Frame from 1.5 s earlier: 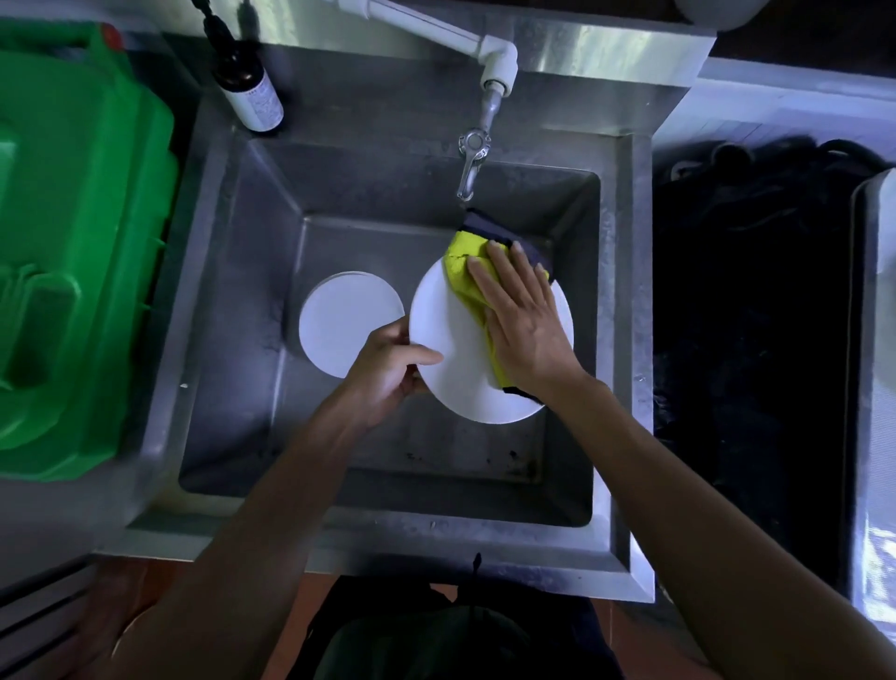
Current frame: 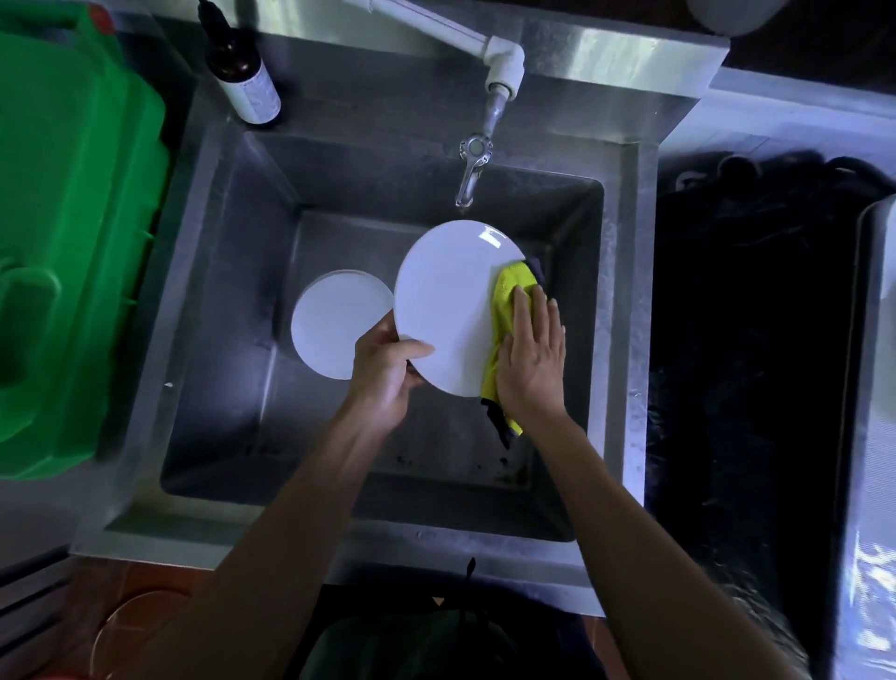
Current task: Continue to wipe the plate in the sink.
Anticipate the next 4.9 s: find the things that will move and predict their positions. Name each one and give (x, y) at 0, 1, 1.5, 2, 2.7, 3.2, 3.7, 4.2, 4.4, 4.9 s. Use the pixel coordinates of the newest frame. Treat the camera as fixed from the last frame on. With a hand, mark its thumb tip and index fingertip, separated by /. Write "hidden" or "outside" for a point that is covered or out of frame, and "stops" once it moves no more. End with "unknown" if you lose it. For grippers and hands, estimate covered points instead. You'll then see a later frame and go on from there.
white round plate: (463, 307) (450, 287) (450, 326) (441, 359) (447, 327) (447, 302) (452, 299) (451, 297) (451, 304) (472, 354)
yellow cloth with dark trim: (508, 336) (493, 332) (516, 335) (490, 331) (495, 320) (483, 354) (468, 354) (477, 354) (500, 360) (526, 353)
left hand: (431, 353)/(434, 317) (406, 338)/(411, 300) (394, 350)/(411, 327) (406, 346)/(453, 324) (404, 296)/(430, 337) (426, 314)/(425, 299) (431, 314)/(436, 295) (426, 316)/(432, 298) (429, 328)/(428, 304) (432, 373)/(446, 352)
right hand: (515, 334)/(525, 292) (493, 337)/(522, 297) (513, 311)/(541, 268) (489, 323)/(487, 283) (513, 335)/(514, 298) (504, 363)/(490, 311) (471, 342)/(474, 300) (483, 353)/(488, 315) (514, 348)/(519, 312) (534, 313)/(537, 279)

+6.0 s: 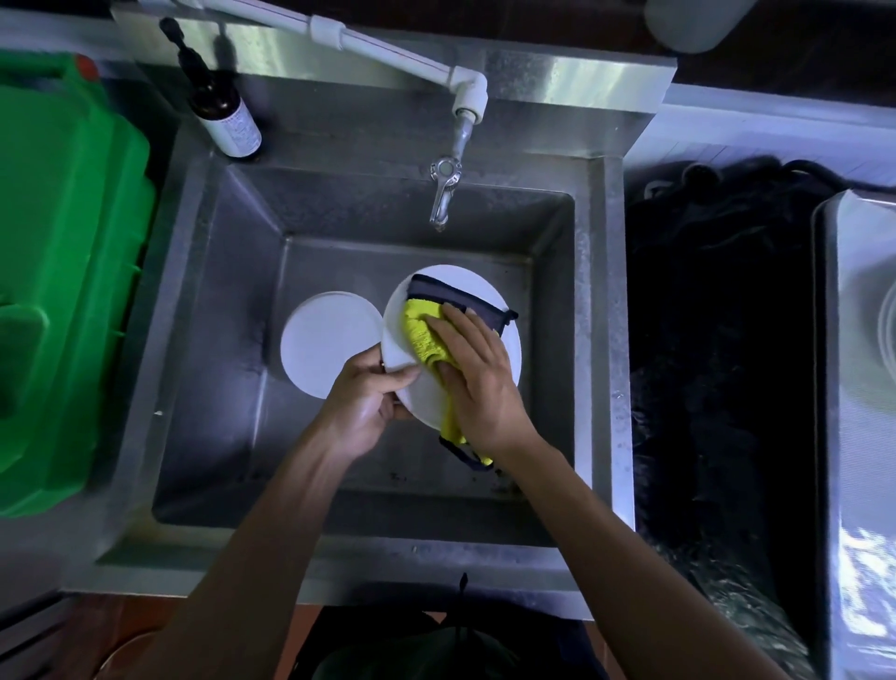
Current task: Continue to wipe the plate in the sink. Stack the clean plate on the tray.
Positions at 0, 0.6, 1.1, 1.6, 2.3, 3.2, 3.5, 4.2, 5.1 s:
white round plate: (451, 346) (440, 352) (416, 325) (401, 313) (393, 311) (408, 345) (421, 338) (644, 291) outside
yellow cloth with dark trim: (442, 348) (464, 333) (455, 345) (414, 358) (454, 357) (411, 314) (433, 336) (756, 404) outside
left hand: (418, 369)/(427, 346) (410, 375)/(420, 351) (399, 360)/(404, 334) (381, 337)/(391, 319) (360, 339)/(370, 318) (387, 356)/(399, 342) (408, 351)/(424, 339) (591, 331)/(655, 319) outside
right hand: (445, 358)/(436, 318) (466, 301)/(462, 265) (458, 333)/(462, 297) (416, 365)/(416, 328) (466, 343)/(466, 304) (417, 325)/(413, 277) (446, 333)/(443, 288) (797, 394)/(799, 331) outside

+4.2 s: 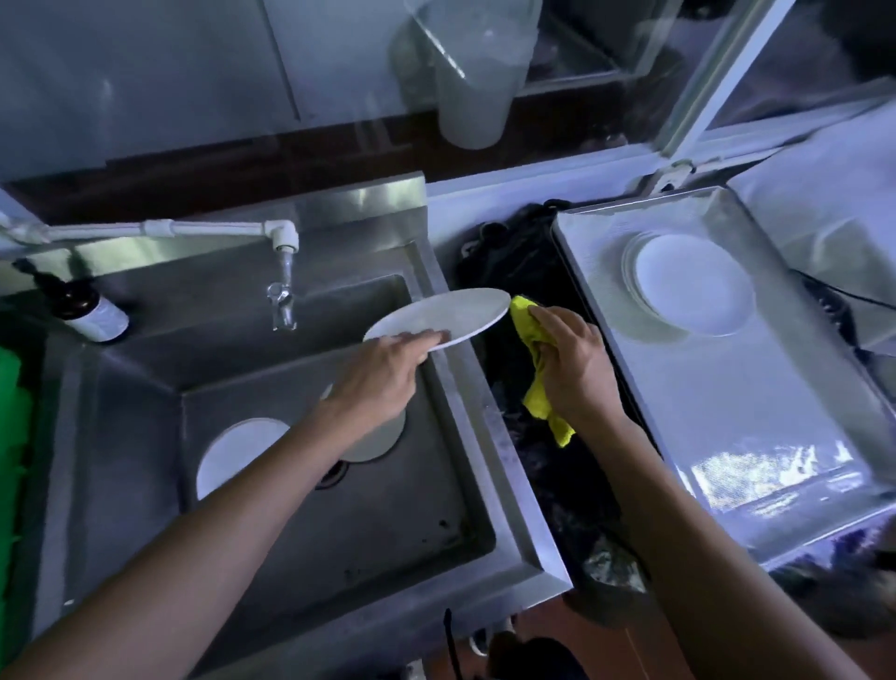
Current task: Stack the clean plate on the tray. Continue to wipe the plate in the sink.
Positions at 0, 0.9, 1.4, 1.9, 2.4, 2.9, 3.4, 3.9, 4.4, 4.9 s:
white round plate: (437, 320) (704, 273) (703, 279) (701, 285) (701, 285) (701, 285) hidden hidden hidden hidden
yellow cloth with dark trim: (538, 365) (780, 393) (775, 403) (766, 405) (715, 381) (472, 382) (369, 423) (373, 407) (381, 405) (392, 419)
left hand: (408, 359)/(446, 335) (680, 295)/(718, 283) (683, 321)/(712, 297) (673, 333)/(694, 312) (617, 354)/(617, 338) (397, 397)/(401, 376) (297, 438)/(308, 428) (319, 405)/(320, 390) (323, 410)/(325, 403) (320, 423)/(324, 413)
right hand: (554, 347)/(536, 308) (798, 375)/(791, 332) (792, 382)/(786, 346) (778, 386)/(771, 352) (732, 362)/(718, 323) (478, 361)/(452, 325) (371, 403)/(350, 375) (378, 389)/(360, 371) (386, 388)/(371, 371) (396, 400)/(382, 381)

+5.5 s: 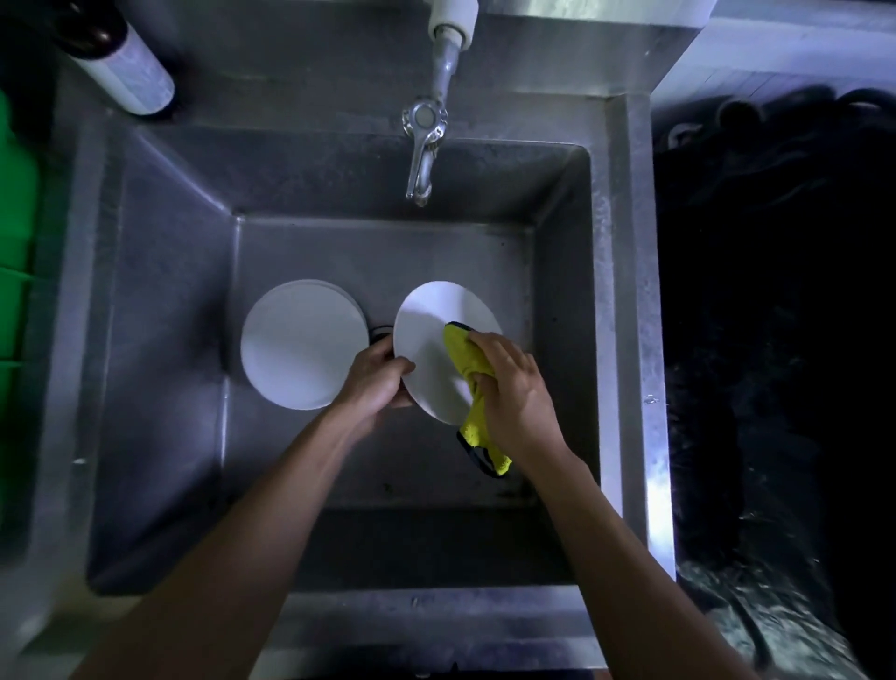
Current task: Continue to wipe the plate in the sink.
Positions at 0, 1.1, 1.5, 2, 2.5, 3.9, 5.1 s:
white round plate: (448, 352) (458, 363) (453, 389) (425, 348) (426, 326) (440, 382) (399, 346)
yellow cloth with dark trim: (475, 391) (414, 372) (421, 332) (473, 338) (406, 381) (413, 321) (459, 326)
left hand: (408, 369)/(423, 342) (385, 406)/(406, 371) (379, 425)/(401, 385) (370, 398)/(384, 350) (376, 392)/(384, 343) (367, 410)/(391, 366) (345, 403)/(362, 348)
right hand: (487, 381)/(472, 335) (419, 389)/(402, 337) (427, 328)/(422, 276) (478, 339)/(489, 292) (407, 393)/(414, 336) (418, 337)/(407, 275) (467, 306)/(481, 253)

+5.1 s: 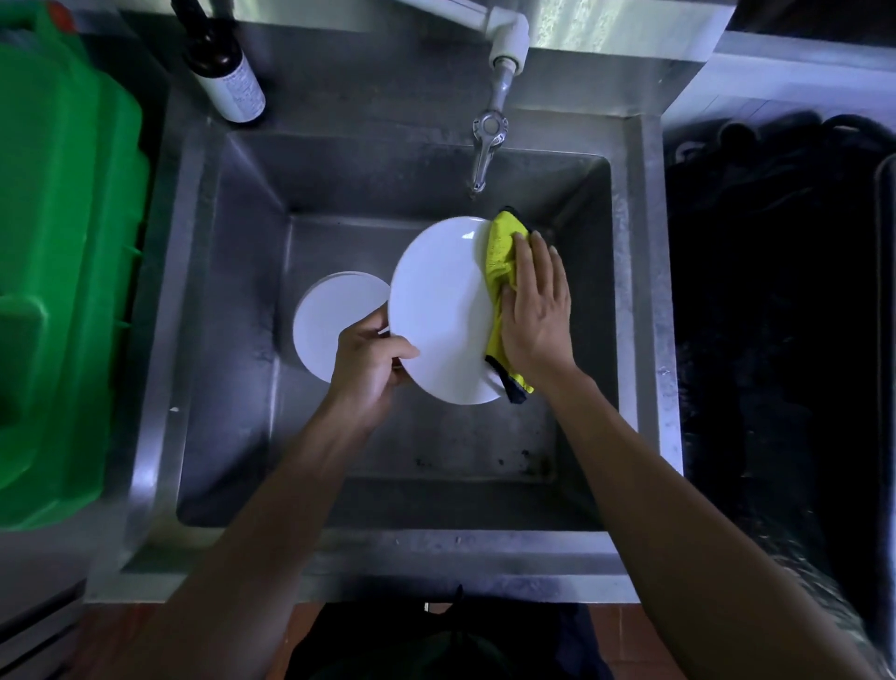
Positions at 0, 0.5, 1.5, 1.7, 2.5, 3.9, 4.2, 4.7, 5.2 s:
white round plate: (459, 310) (451, 287) (464, 338) (467, 345) (477, 313) (485, 294) (481, 303) (493, 324) (516, 352)
yellow cloth with dark trim: (504, 300) (473, 351) (532, 358) (536, 345) (539, 309) (504, 353) (504, 363) (550, 380) (583, 353)
left hand: (415, 355)/(427, 312) (417, 347)/(418, 305) (401, 359)/(421, 336) (407, 350)/(436, 326) (412, 313)/(425, 309) (465, 299)/(477, 284) (457, 312)/(463, 296) (478, 353)/(467, 324) (497, 390)/(493, 353)
right hand: (513, 282)/(524, 239) (478, 345)/(501, 309) (532, 337)/(553, 297) (533, 326)/(551, 281) (557, 322)/(558, 286) (514, 340)/(504, 297) (512, 372)/(504, 326) (569, 360)/(559, 317) (590, 314)/(581, 271)

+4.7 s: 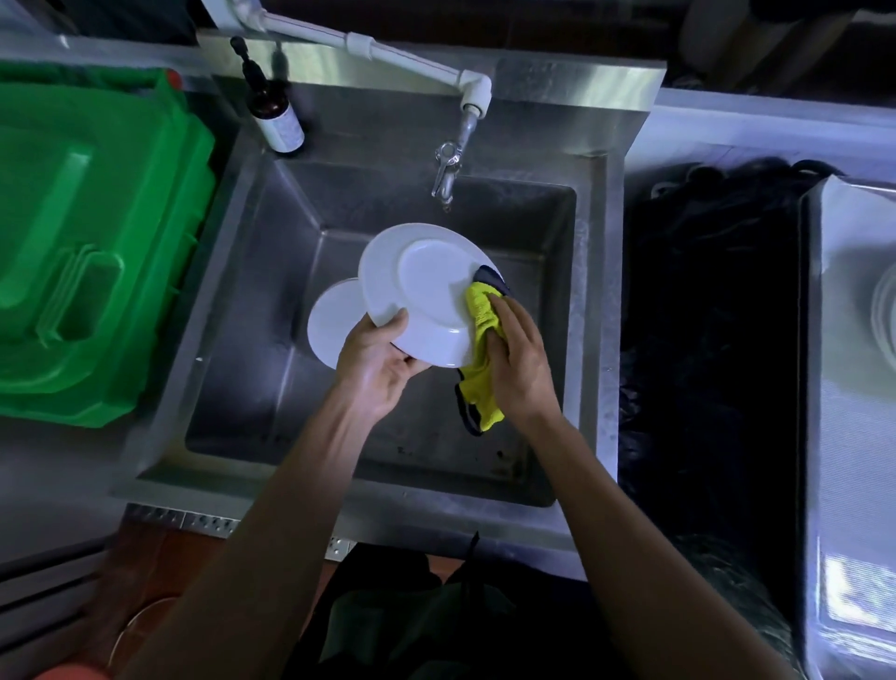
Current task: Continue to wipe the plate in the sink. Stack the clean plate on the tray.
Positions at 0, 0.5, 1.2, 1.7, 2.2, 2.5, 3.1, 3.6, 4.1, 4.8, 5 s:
white round plate: (431, 294) (450, 320) (456, 334) (449, 335) (448, 312) (444, 300) (429, 290) (433, 290) (456, 317) (456, 332) (452, 327)
yellow cloth with dark trim: (482, 349) (513, 330) (427, 294) (444, 295) (475, 313) (453, 323) (445, 335) (487, 340) (518, 326) (456, 299) (448, 310)
left hand: (414, 313)/(414, 295) (422, 340)/(430, 318) (427, 345)/(437, 328) (426, 349)/(437, 327) (433, 336)/(437, 316) (424, 315)/(429, 297) (409, 296)/(418, 288) (407, 309)/(411, 291) (423, 334)/(436, 315) (440, 348)/(449, 329) (433, 339)/(440, 321)
right hand: (495, 332)/(493, 299) (516, 297)/(514, 263) (440, 317)/(420, 274) (459, 300)/(447, 259) (478, 303)/(479, 262) (454, 334)/(448, 292) (467, 369)/(445, 316) (502, 334)/(495, 296) (526, 301)/(521, 260) (472, 310)/(453, 274) (462, 318)/(446, 285)

